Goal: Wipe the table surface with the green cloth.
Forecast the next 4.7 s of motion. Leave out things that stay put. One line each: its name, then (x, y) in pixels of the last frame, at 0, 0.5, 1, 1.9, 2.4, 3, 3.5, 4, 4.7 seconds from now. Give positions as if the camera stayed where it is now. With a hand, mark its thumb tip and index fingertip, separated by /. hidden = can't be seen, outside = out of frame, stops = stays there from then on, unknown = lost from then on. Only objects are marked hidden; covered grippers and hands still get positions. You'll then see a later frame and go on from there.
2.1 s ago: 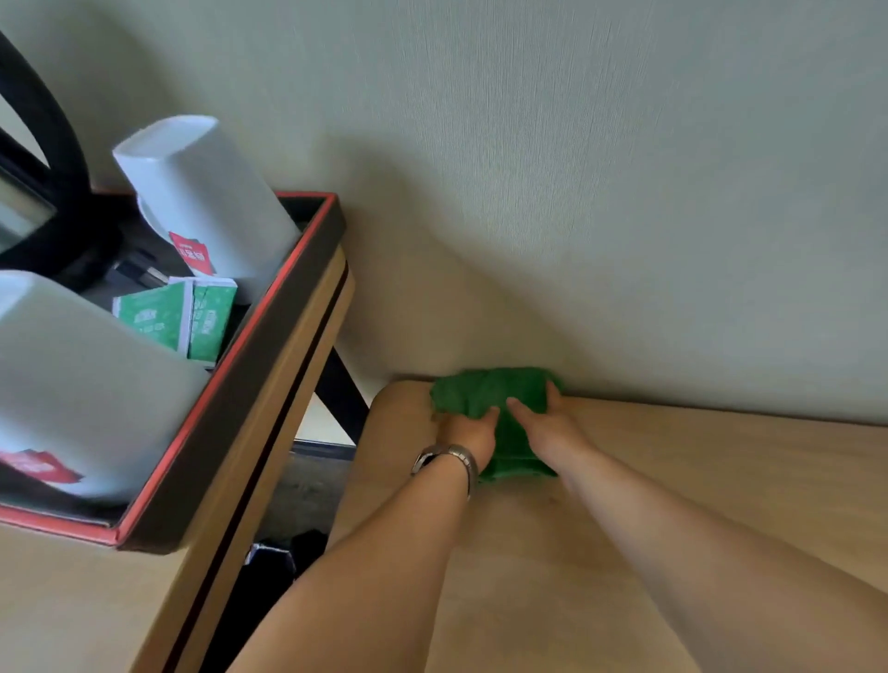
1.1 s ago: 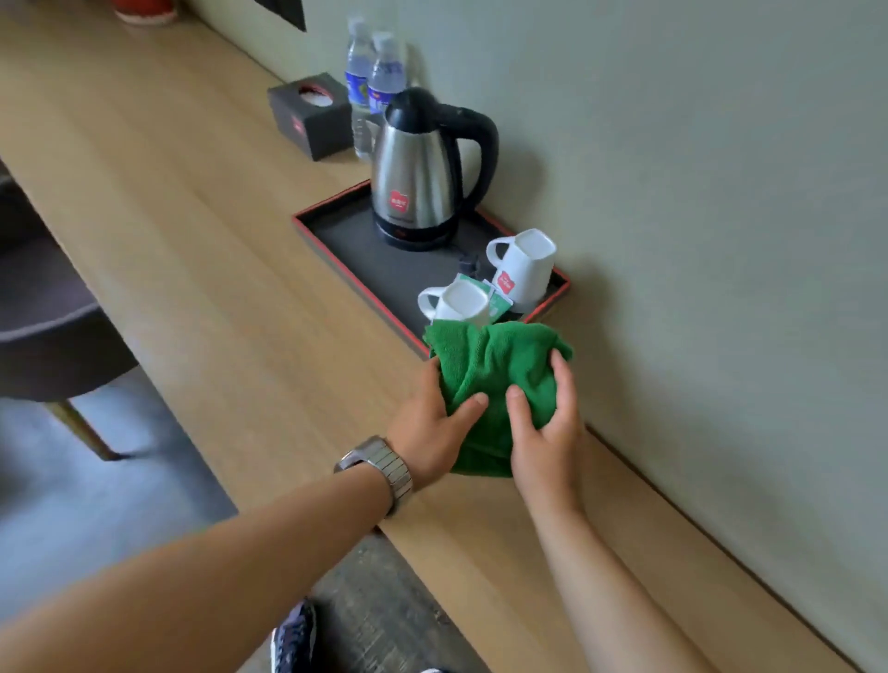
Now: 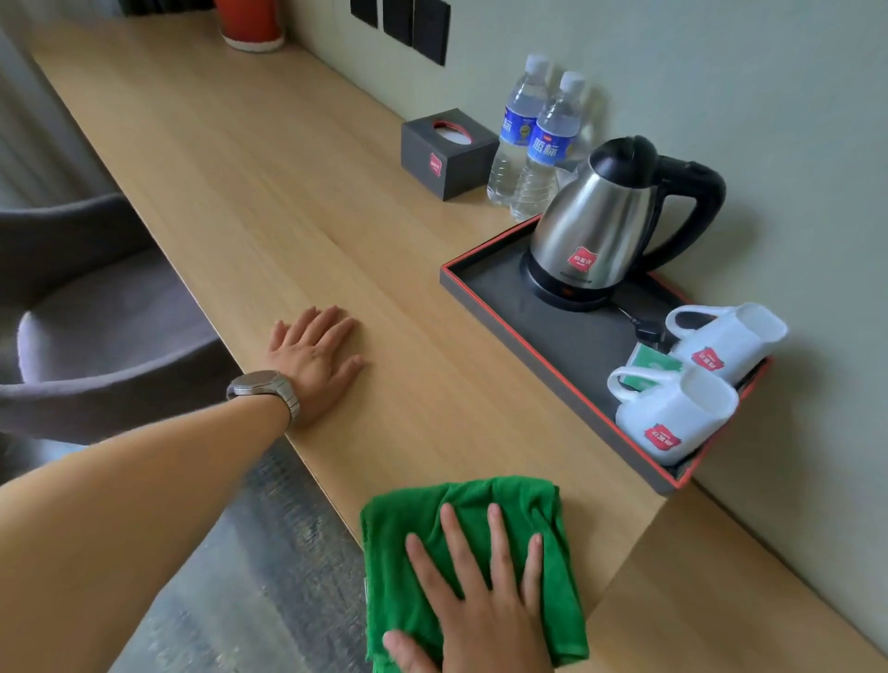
green cloth: (469, 576) (453, 386) (386, 414) (380, 283) (321, 312) (365, 250) (455, 213) (429, 217) (218, 250)
left hand: (361, 353)/(351, 316) (351, 354)/(348, 320) (322, 320)/(324, 300) (298, 260)/(294, 262) (289, 217)/(284, 229) (291, 220)/(287, 225) (291, 221)/(287, 222) (282, 225)/(284, 218) (214, 183)/(216, 181)
right hand: (382, 637)/(412, 552) (393, 392)/(425, 345) (310, 452)/(336, 399) (330, 288)/(351, 254) (250, 321)/(285, 290) (318, 244)/(354, 223) (412, 207)/(473, 195) (386, 212)/(449, 201) (176, 271)/(200, 225)

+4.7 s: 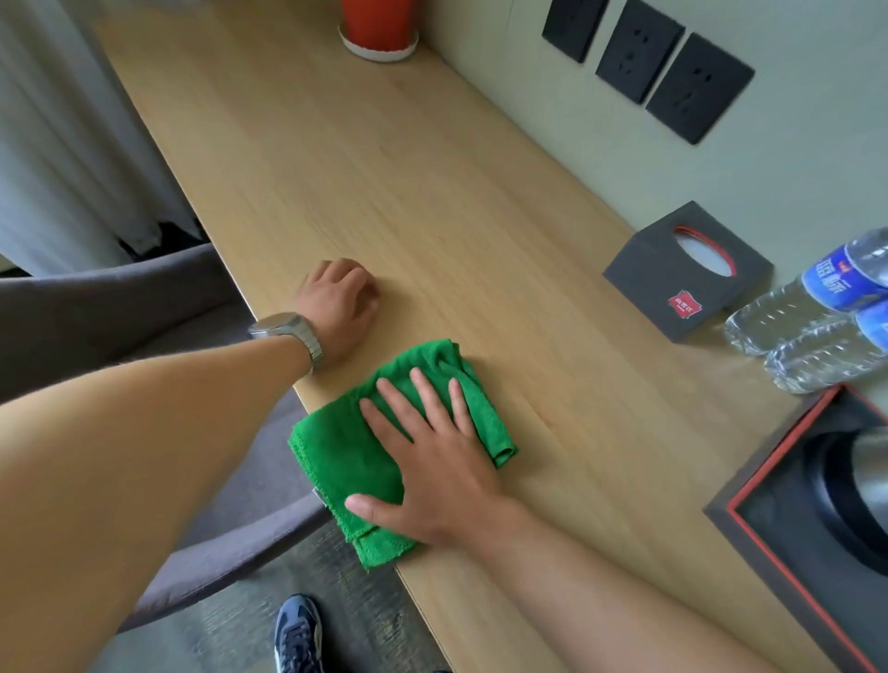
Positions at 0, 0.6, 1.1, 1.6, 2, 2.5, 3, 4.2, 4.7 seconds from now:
green cloth: (400, 447) (573, 316) (412, 342) (415, 308) (556, 224) (558, 202) (355, 245) (485, 138) (461, 124)
left hand: (369, 305)/(368, 295) (370, 306)/(366, 295) (350, 263)/(345, 251) (341, 251)/(339, 253) (336, 229)/(330, 232) (322, 207)/(323, 220) (300, 190)/(306, 192) (263, 144)/(272, 160) (248, 132)/(263, 151)
right hand: (352, 495)/(370, 399) (518, 318)/(555, 271) (352, 371)/(380, 300) (367, 342)/(385, 276) (504, 222)/(547, 197) (502, 187)/(555, 178) (293, 265)/(326, 212) (440, 132)/(479, 116) (410, 116)/(458, 107)

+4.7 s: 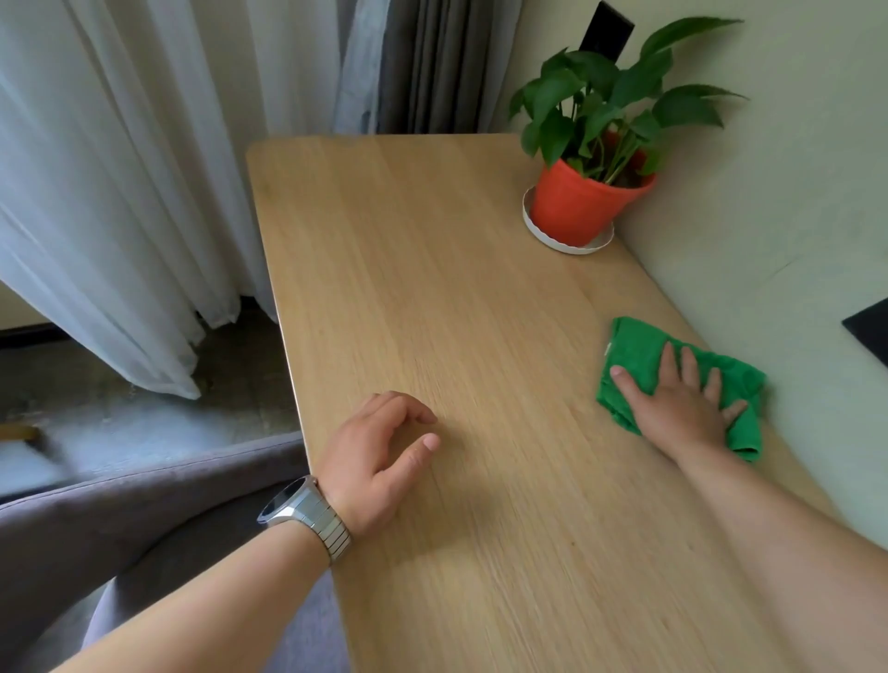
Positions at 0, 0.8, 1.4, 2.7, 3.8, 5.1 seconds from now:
green cloth: (681, 389) (394, 443) (610, 305) (347, 263) (346, 164) (440, 198)
left hand: (432, 432)/(431, 424) (376, 324)/(375, 319) (380, 323)/(378, 326) (333, 258)/(314, 234) (347, 235)/(329, 214) (349, 230)/(334, 210)
right hand: (616, 365)/(666, 346) (329, 482)/(357, 385) (561, 296)/(594, 264) (320, 301)/(306, 243) (297, 165)/(320, 132) (389, 196)/(423, 167)

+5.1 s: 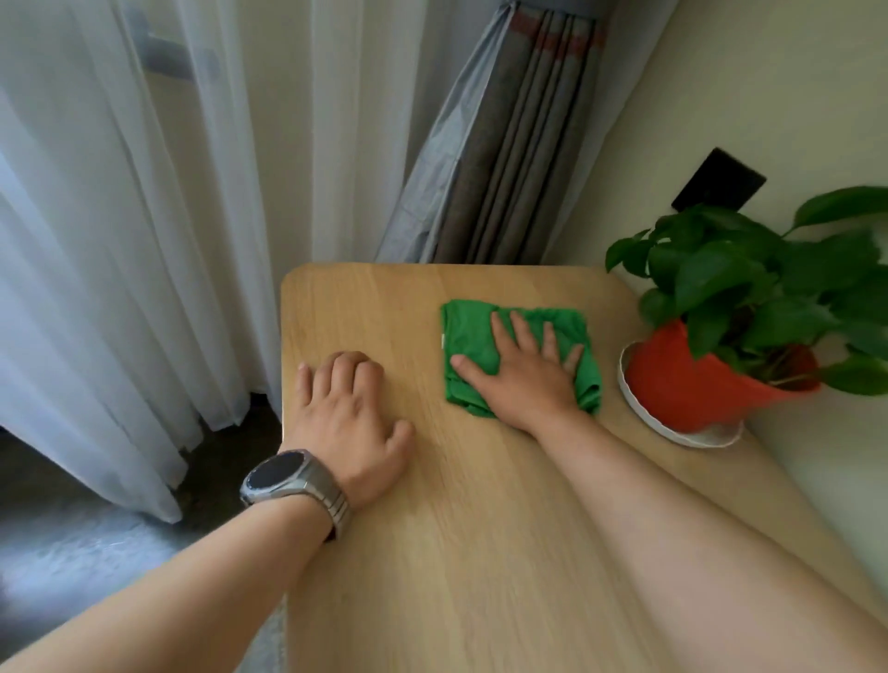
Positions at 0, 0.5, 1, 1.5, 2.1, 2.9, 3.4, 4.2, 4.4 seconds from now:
green cloth: (518, 358) (441, 493) (648, 508) (814, 629) outside outside outside hidden hidden
left hand: (404, 415)/(384, 374) (384, 392)/(382, 361) (408, 425)/(401, 390) (386, 560)/(385, 495) outside outside outside outside outside
right hand: (455, 355)/(495, 312) (352, 541)/(388, 426) (577, 515)/(605, 431) (724, 598)/(760, 533) outside/(742, 672) outside outside unknown

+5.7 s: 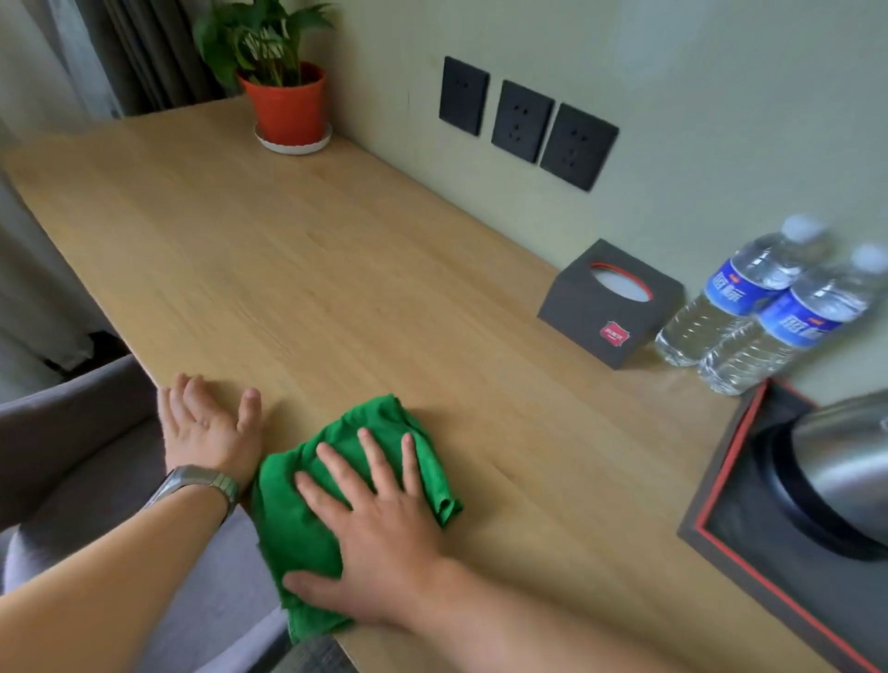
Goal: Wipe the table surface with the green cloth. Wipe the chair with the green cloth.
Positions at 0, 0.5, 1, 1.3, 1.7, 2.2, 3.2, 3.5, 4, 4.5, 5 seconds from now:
green cloth: (350, 506) (635, 433) (605, 454) (543, 576) outside outside outside outside outside (396, 650) outside
left hand: (249, 390)/(191, 381) (327, 449)/(256, 437) (324, 452)/(262, 437) (358, 504)/(314, 476) outside/(484, 601) outside/(504, 619) outside/(498, 617) outside/(504, 618) outside/(505, 603) outside/(303, 591) outside
right hand: (290, 578)/(298, 471) (583, 441)/(603, 383) (542, 463)/(570, 399) (480, 619)/(496, 503) outside outside outside outside outside/(569, 618) outside/(350, 614) outside

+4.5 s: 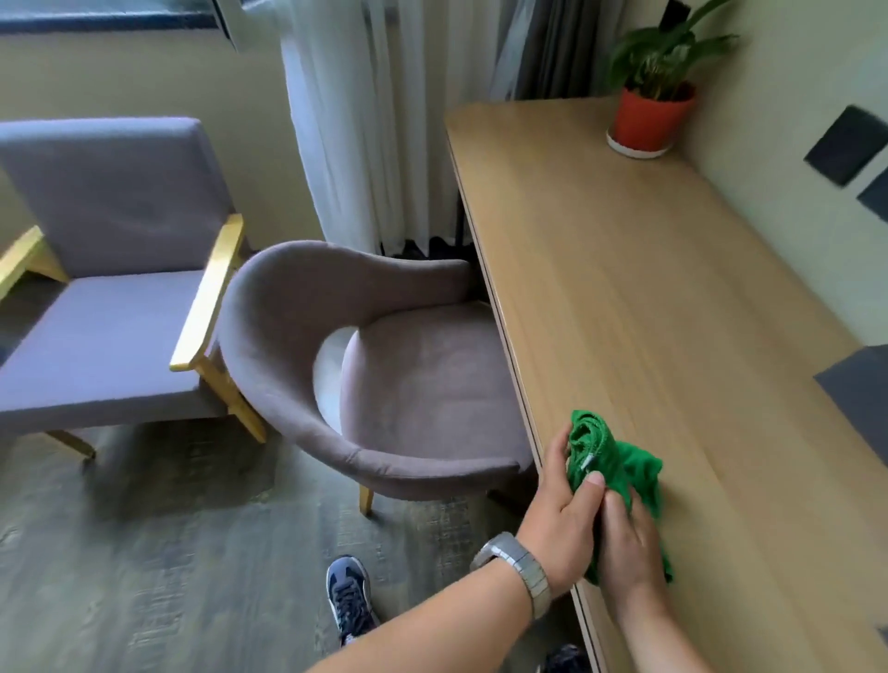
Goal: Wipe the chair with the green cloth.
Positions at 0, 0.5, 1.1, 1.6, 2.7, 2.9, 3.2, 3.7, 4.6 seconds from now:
green cloth: (613, 486) (332, 308) (269, 296) (365, 248) (441, 279) (407, 284) (354, 286) (290, 287) (301, 405)
left hand: (596, 476)/(575, 421) (322, 280)/(331, 260) (267, 236)/(276, 235) (341, 241)/(335, 226) (349, 265)/(358, 240) (349, 264)/(357, 240) (349, 252)/(350, 244) (284, 252)/(287, 236) (248, 296)/(243, 260)
right hand: (600, 489)/(577, 459) (343, 301)/(319, 300) (262, 281)/(287, 268) (351, 237)/(377, 239) (445, 262)/(468, 282) (406, 268)/(433, 288) (348, 272)/(374, 274) (285, 277)/(305, 263) (284, 399)/(289, 374)

